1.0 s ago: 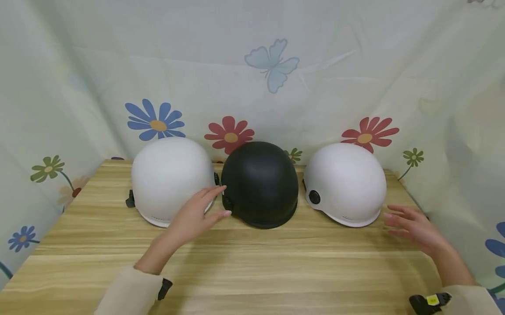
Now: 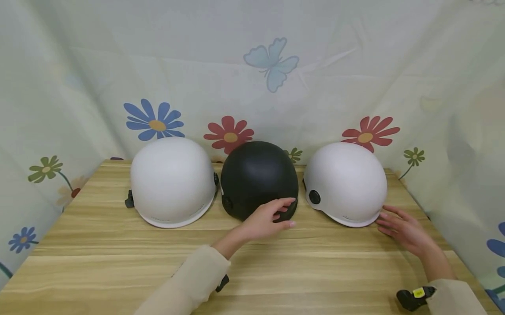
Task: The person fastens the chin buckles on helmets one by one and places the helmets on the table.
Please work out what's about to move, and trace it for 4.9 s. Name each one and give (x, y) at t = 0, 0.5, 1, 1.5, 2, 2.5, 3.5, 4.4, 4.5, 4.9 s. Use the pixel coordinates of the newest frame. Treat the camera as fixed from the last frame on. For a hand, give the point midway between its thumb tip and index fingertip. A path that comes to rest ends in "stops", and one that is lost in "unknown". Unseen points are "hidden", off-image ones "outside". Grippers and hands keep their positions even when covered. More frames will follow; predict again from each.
left hand: (289, 209) (301, 210) (311, 204) (315, 201) (315, 202) (316, 201) (312, 204) (308, 205) (307, 203) (309, 188)
right hand: (374, 210) (374, 210) (373, 210) (373, 210) (373, 210) (372, 209) (383, 202) (382, 182) stops

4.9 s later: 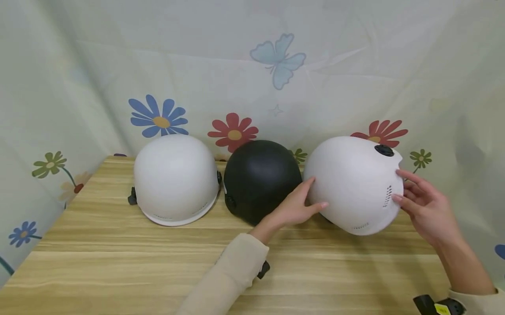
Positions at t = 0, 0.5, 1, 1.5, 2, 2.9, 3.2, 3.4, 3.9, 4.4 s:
white helmet: (353, 185) (352, 189) (350, 190) (350, 189) (347, 187) (350, 187) (355, 190) (356, 192) (357, 195) (358, 196)
left hand: (313, 189) (315, 192) (313, 193) (318, 188) (314, 193) (314, 190) (314, 187) (318, 191) (316, 198) (312, 199)
right hand: (384, 182) (379, 187) (374, 189) (371, 192) (362, 197) (343, 214) (339, 223) (337, 225) (341, 224) (364, 209)

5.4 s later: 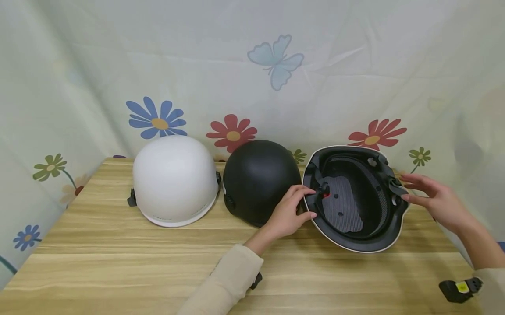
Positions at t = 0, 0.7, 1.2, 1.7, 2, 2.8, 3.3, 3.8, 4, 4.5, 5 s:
right hand: (392, 184) (390, 186) (397, 188) (398, 193) (399, 195) (405, 209) (415, 218) (445, 209) (444, 201) (398, 207) (366, 219)

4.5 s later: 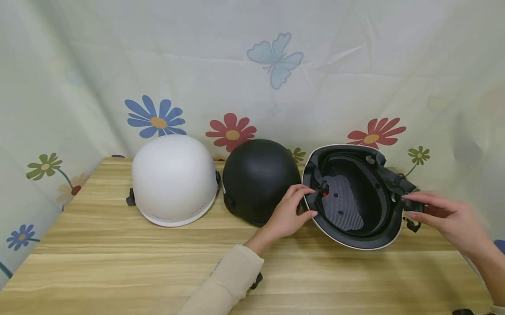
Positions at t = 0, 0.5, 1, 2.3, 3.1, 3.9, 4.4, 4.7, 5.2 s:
left hand: (309, 200) (311, 200) (315, 197) (310, 189) (305, 190) (304, 183) (303, 189) (300, 187) (301, 183)
right hand: (396, 205) (366, 217) (363, 220) (364, 215) (365, 214) (365, 214) (365, 213) (368, 209) (367, 198)

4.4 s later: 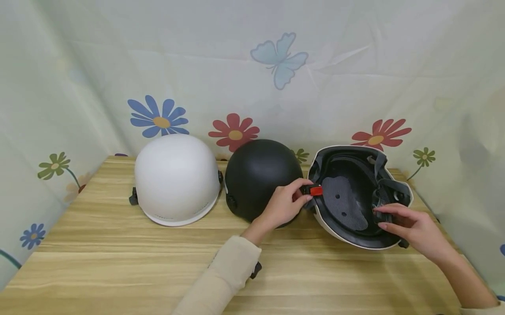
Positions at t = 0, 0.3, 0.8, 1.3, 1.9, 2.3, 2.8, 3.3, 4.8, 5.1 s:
left hand: (306, 190) (303, 188) (304, 184) (314, 180) (321, 184) (320, 185) stops
right hand: (369, 215) (372, 211) (372, 201) (358, 196) (348, 194) (346, 194) stops

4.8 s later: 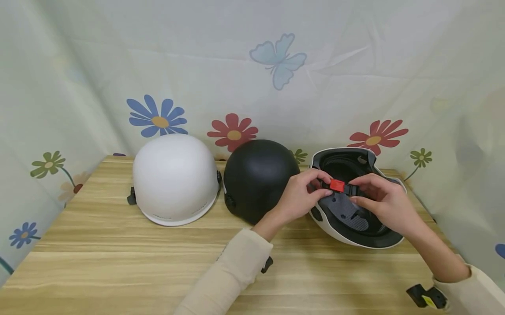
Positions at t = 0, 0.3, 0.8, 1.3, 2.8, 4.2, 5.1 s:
left hand: (324, 187) (323, 186) (324, 186) (325, 185) (317, 205) (305, 209) (314, 204)
right hand: (344, 192) (342, 192) (341, 193) (340, 192) (352, 210) (345, 225) (373, 181)

